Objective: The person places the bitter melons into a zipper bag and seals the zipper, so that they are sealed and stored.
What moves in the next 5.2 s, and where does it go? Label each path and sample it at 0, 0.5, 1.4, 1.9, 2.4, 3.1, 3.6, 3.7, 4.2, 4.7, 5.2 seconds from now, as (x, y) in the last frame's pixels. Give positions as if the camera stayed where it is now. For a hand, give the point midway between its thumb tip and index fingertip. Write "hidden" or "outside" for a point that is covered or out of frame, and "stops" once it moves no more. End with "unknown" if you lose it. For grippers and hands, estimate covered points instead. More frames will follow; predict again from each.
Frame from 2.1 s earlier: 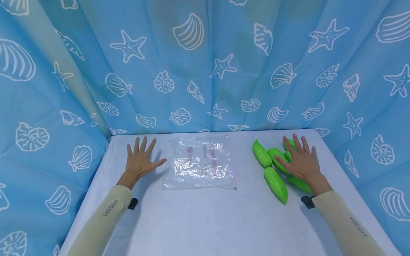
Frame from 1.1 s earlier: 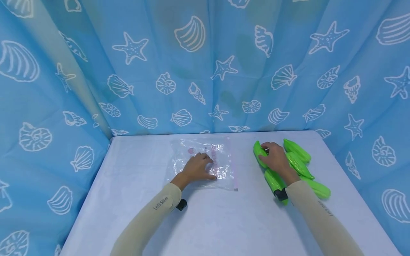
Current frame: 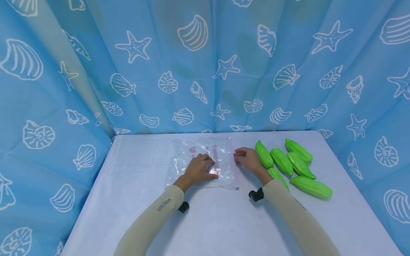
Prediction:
clear plastic zipper bag: (203, 164) (203, 163) (205, 156) (205, 159) (206, 161) (206, 166) stops
left hand: (219, 168) (216, 165) (210, 148) (209, 151) (211, 153) (210, 152) (214, 155) (215, 155) (236, 156) (234, 155) (224, 153)
right hand: (237, 153) (231, 159) (228, 163) (228, 163) (227, 161) (227, 160) (227, 164) (227, 164) (229, 166) (227, 164) (224, 163)

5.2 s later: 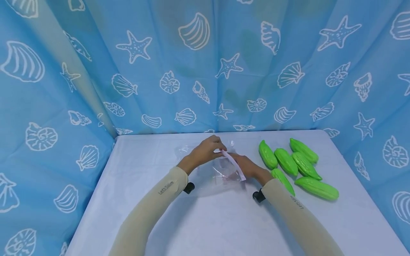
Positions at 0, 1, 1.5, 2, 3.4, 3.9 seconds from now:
left hand: (227, 153) (225, 160) (229, 166) (221, 144) (229, 154) (230, 153)
right hand: (227, 163) (228, 162) (229, 163) (228, 162) (266, 146) (266, 149)

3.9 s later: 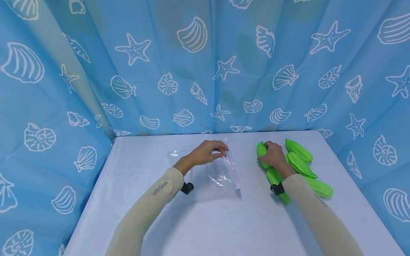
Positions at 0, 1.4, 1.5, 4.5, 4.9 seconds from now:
green bitter melon: (263, 155) (236, 160) (230, 166) (189, 164) (189, 164)
left hand: (228, 153) (232, 151) (233, 152) (237, 150) (236, 148)
right hand: (262, 150) (239, 158) (234, 160) unknown

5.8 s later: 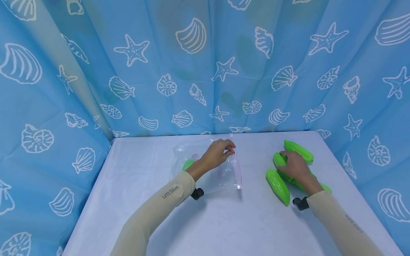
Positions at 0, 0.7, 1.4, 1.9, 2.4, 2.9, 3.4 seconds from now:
green bitter melon: (282, 166) (281, 164) (267, 156) (258, 156) (247, 157) (234, 161) (224, 169)
right hand: (279, 158) (279, 158) (268, 147) (260, 147) (250, 149) (237, 151) (230, 155)

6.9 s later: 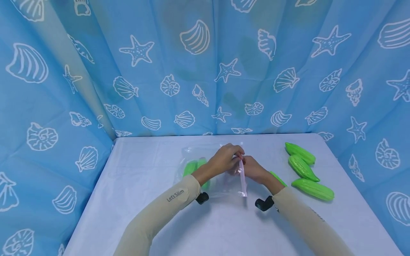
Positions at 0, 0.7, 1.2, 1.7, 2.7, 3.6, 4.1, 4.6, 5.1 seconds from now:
green bitter melon: (300, 153) (300, 153) (299, 150) (299, 151) (292, 141) (263, 155) (260, 165) stops
right hand: (234, 161) (275, 146) (297, 148) (301, 150) (297, 140) (270, 144) (263, 151) (261, 152) (256, 157)

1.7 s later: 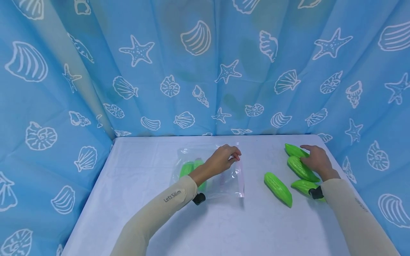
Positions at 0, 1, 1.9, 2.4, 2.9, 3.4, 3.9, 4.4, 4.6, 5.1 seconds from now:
green bitter melon: (299, 153) (292, 143) (263, 157) (260, 167) (257, 167) (257, 167) (257, 167) (254, 162) (253, 163) (248, 165)
right hand: (301, 152) (297, 142) (269, 145) (263, 153) (261, 153) (256, 158) (256, 158) (256, 153) (255, 154) (251, 155)

